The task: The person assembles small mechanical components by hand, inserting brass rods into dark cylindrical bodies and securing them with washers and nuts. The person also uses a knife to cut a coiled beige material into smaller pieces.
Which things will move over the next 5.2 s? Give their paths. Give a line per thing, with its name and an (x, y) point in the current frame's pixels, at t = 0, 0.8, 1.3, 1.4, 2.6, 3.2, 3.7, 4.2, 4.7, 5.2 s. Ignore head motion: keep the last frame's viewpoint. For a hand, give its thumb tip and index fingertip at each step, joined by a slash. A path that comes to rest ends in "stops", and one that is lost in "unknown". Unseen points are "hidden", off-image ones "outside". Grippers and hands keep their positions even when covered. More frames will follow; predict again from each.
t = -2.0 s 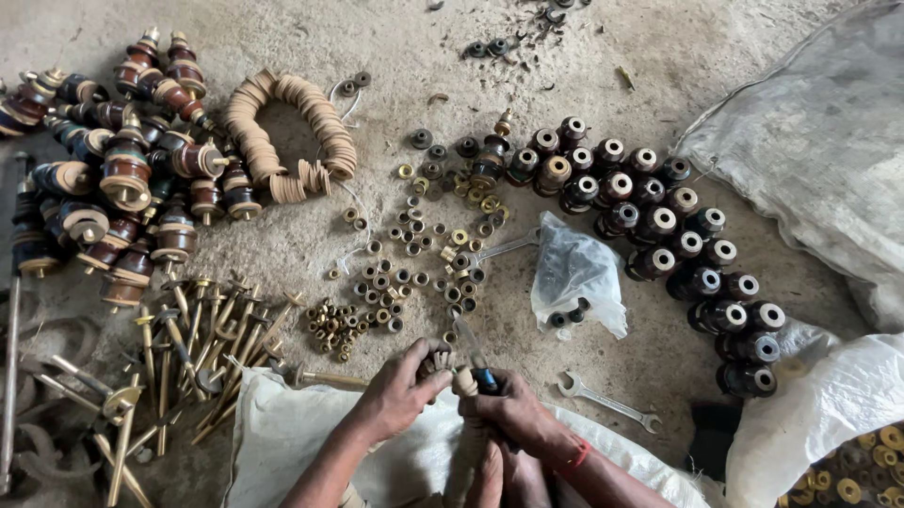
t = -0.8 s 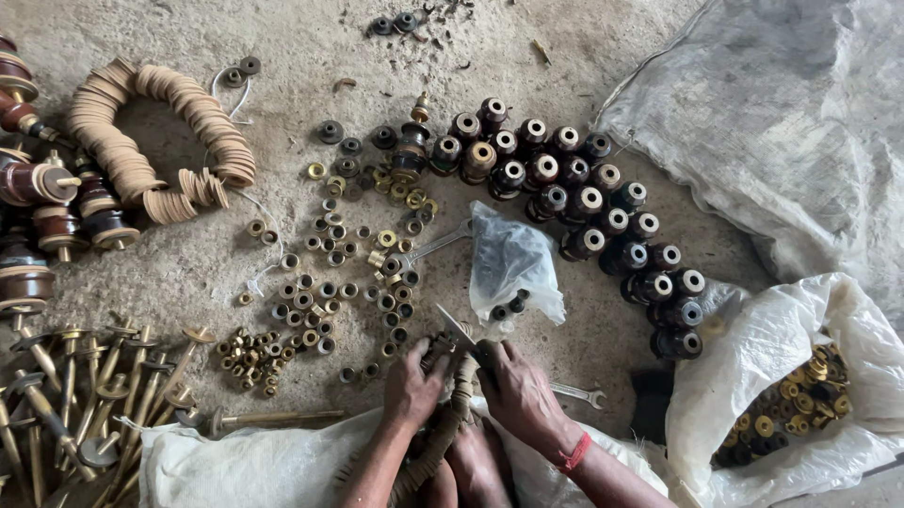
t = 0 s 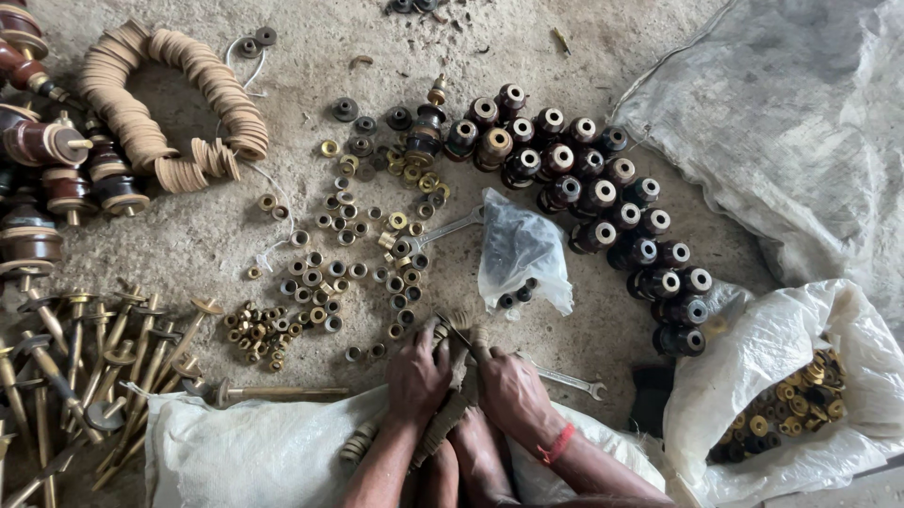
blue-handled knife: (463, 339) (466, 344) (476, 359) (480, 350) (504, 372) (504, 413) (503, 387) (530, 386) (531, 375) (730, 408)
string of small beige washers: (455, 398) (456, 408) (469, 398) (470, 393) (464, 438) (467, 486) (464, 480) (457, 482) (434, 481) (615, 377)
left hand: (447, 344)/(434, 321) (447, 347)/(434, 325) (454, 346)/(442, 324) (454, 347)/(440, 326) (425, 410)/(425, 386) (423, 435)/(422, 441) (432, 454)/(431, 452) (414, 470)/(413, 474) (391, 438)/(388, 428) (578, 467)/(582, 455)
right hand: (483, 380)/(481, 347) (482, 387)/(483, 356) (492, 392)/(493, 370) (499, 382)/(498, 365) (482, 410)/(483, 396) (505, 445)/(527, 439) (499, 413)/(522, 412) (529, 420)/(531, 417) (518, 414)/(523, 417) (690, 410)/(695, 399)

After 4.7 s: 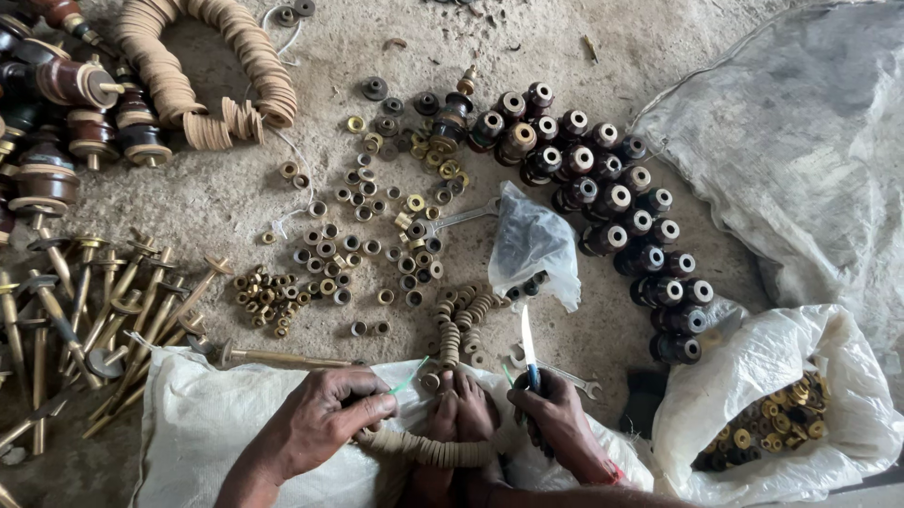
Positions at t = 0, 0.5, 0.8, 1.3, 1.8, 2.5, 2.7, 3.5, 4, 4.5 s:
blue-handled knife: (531, 360) (722, 407) (619, 382) (579, 293) (453, 240) (245, 151) (246, 162) (267, 174) (384, 221) (494, 289)
string of small beige washers: (431, 450) (621, 367) (571, 337) (577, 348) stops
loop of large beige washers: (206, 68) (206, 68) (206, 68) (206, 68) (196, 75) (174, 71) (162, 75) (172, 62) (176, 74) (188, 96)
left hand: (392, 405)/(388, 396) (577, 447)/(581, 436) (546, 379)/(541, 383) (261, 151)/(241, 114) (234, 119)/(218, 122) (238, 177)/(202, 138) (237, 172)/(208, 138) (233, 167)/(214, 134) (226, 192)/(236, 157) (252, 313)/(226, 278)
right hand: (514, 395)/(519, 399) (684, 406)/(689, 396) (612, 412)/(632, 377) (562, 319)/(587, 285) (531, 317)/(555, 293) (267, 174)/(246, 141) (272, 189)/(252, 160) (280, 193)/(259, 163) (408, 262)/(399, 219) (506, 321)/(509, 308)

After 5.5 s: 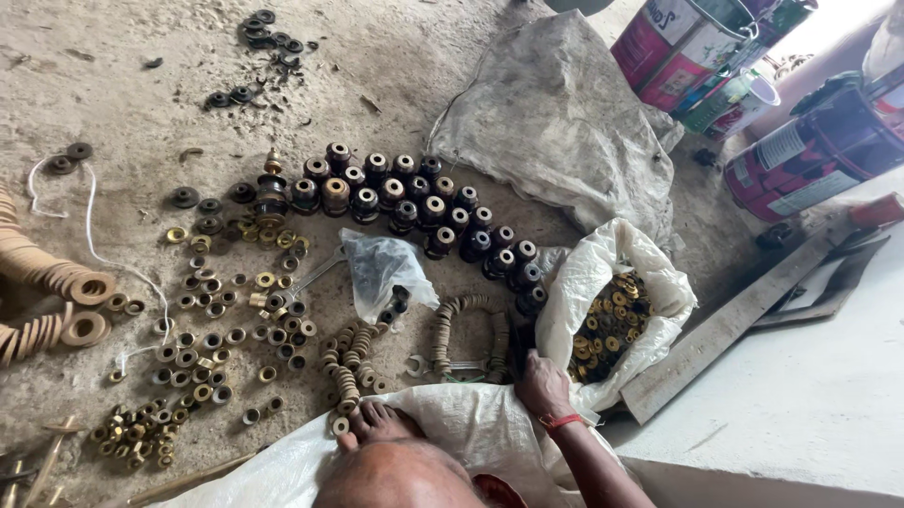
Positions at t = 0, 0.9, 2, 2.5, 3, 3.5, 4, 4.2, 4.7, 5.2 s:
brass rod with flange: (198, 477) (198, 477) (290, 462) (260, 449) (236, 460) (243, 453) (135, 438) (131, 424) (206, 425) (242, 433)
large beige washer: hidden (121, 323) (121, 323) (121, 323) (121, 323) (121, 323) (120, 330) (125, 326) (190, 350) hidden
left hand: (249, 423)/(216, 404) (87, 488)/(86, 452) (245, 457)/(250, 504) (220, 442)/(232, 489) (183, 452)/(204, 456) (205, 432)/(220, 439) (80, 478)/outside (82, 455)/(117, 504) (153, 430)/(196, 437) (351, 421)/(357, 397)
right hand: (526, 371)/(534, 366) (320, 358)/(317, 352) (306, 438)/(298, 433) (272, 415)/(281, 408) (266, 456)/(266, 446) (265, 450)/(260, 441) (142, 339)/(135, 331) (134, 337)/(130, 326) (205, 373)/(183, 355) (399, 285)/(391, 262)

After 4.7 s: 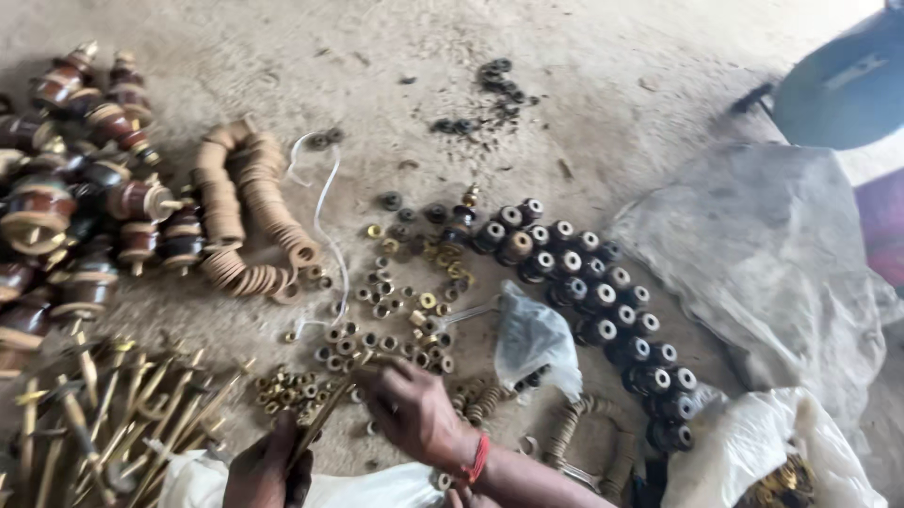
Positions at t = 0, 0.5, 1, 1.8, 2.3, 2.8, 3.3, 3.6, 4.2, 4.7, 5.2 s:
brass rod with flange: (319, 419) (335, 432) (338, 451) (371, 466) (295, 449) (251, 418) (294, 411) (316, 420) (349, 450) (379, 491) (382, 473)
dark ceramic cylindrical body: (670, 436) (670, 436) (672, 435) (431, 448) (271, 506) (234, 478) (274, 464) (287, 488) outside outside outside
small dark ceramic cap: hidden hidden hidden hidden hidden hidden hidden hidden (487, 434) outside (381, 488)
large beige washer: hidden hidden hidden hidden hidden (284, 278) (312, 326) (343, 370) (326, 489) outside hidden
left hand: (285, 409)/(310, 428) (430, 467)/(444, 446) (422, 477)/(426, 455) (339, 473)/(333, 495) (233, 467)/(278, 456) (198, 447)/(237, 441) (249, 418)/(274, 413) (266, 441)/(294, 442) (263, 480)/(331, 447) (316, 488)/(373, 475) outside/(369, 491)
right hand: (363, 393)/(354, 369) (563, 381)/(560, 352) (651, 439)/(679, 443) (424, 455)/(425, 400) (309, 283)/(301, 269) (286, 299)/(276, 277) (335, 335)/(329, 333) (357, 400)/(357, 382) (497, 400)/(454, 414) (431, 444)/(404, 383) (390, 480)/(389, 412)

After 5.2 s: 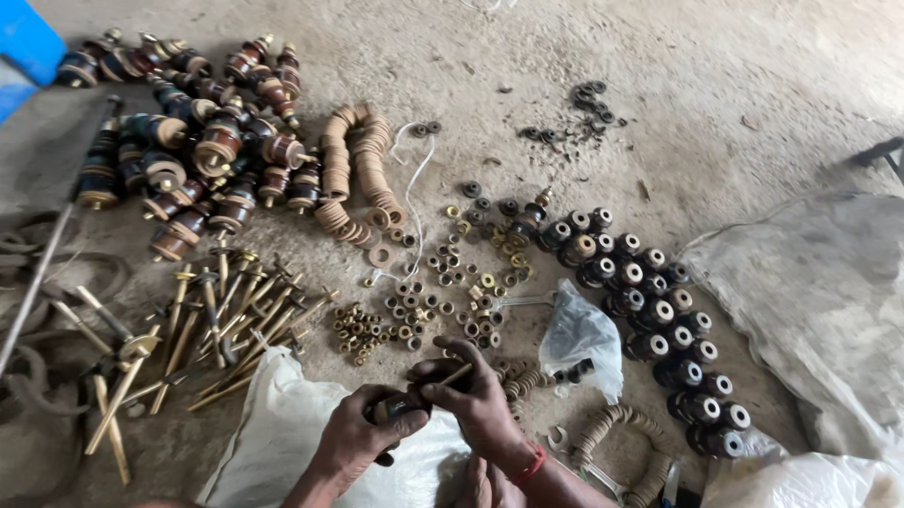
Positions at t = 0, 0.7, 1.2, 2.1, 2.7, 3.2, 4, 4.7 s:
brass rod with flange: (421, 394) (429, 387) (430, 397) (427, 414) (427, 428) (431, 475) (382, 355) (401, 365)
dark ceramic cylindrical body: (394, 411) (393, 410) (395, 420) (389, 430) (386, 435) (388, 472) (354, 398) (371, 408)
small dark ceramic cap: (421, 395) (422, 389) (423, 400) (419, 417) (419, 430) (423, 475) (372, 368) (390, 378)
small beige washer: hidden hidden (498, 381) (484, 397) (486, 419) (477, 481) (380, 357) (401, 368)
left hand: (422, 417)/(408, 405) (408, 395)/(410, 393) (410, 399)/(412, 401) (408, 418)/(409, 416) (421, 451)/(416, 421) (418, 495)/(418, 465) (346, 366)/(365, 373) (363, 380)/(380, 383)
right hand: (430, 388)/(439, 340) (502, 378)/(496, 366) (500, 386)/(509, 380) (493, 412)/(486, 383) (497, 427)/(495, 405) (483, 489)/(473, 468) (520, 322)/(507, 326) (568, 388)/(578, 385)

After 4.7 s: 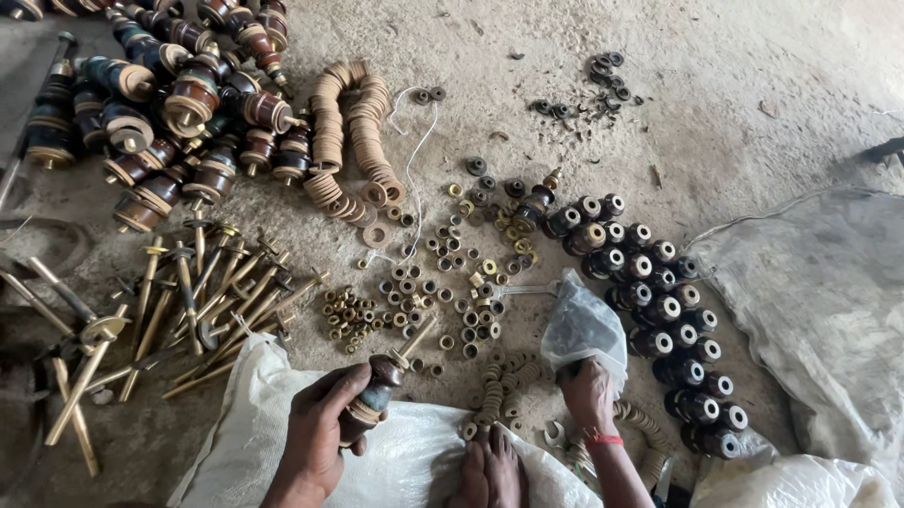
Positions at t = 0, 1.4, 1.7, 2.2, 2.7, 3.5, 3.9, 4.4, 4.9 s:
brass rod with flange: (398, 356) (405, 369) (407, 375) (420, 385) (422, 418) (406, 373) (398, 373) (329, 332) (346, 338)
dark ceramic cylindrical body: (367, 402) (380, 411) (377, 416) (386, 421) (382, 436) (373, 407) (372, 409) (313, 379) (326, 382)
small dark ceramic cap: (387, 370) (399, 377) (397, 385) (412, 395) (412, 424) (397, 380) (393, 378) (324, 342) (341, 345)
brass washer: hidden (416, 360) (414, 368) (425, 381) (431, 415) (412, 370) (404, 369) (330, 327) (351, 331)
black rubber ring: hidden hidden hidden (475, 351) (483, 399) (417, 365) (410, 360) (334, 318) (355, 322)
small brass cup collar: hidden hidden hidden hidden hidden (441, 332) (437, 326) (339, 309) (361, 313)
left hand: (359, 373)/(375, 374) (372, 370)/(389, 386) (373, 378)/(390, 380) (392, 390)/(399, 401) (401, 426)/(404, 418) (379, 378)/(384, 388) (370, 373)/(380, 381) (296, 355)/(312, 344) (316, 356)/(330, 351)
right hand: (563, 368)/(573, 365) (437, 369)/(423, 343) (500, 333)/(488, 340) (474, 367)/(462, 335) (492, 412)/(479, 385) (442, 347)/(432, 333) (446, 317)/(444, 312) (397, 324)/(395, 308) (391, 328)/(396, 319)

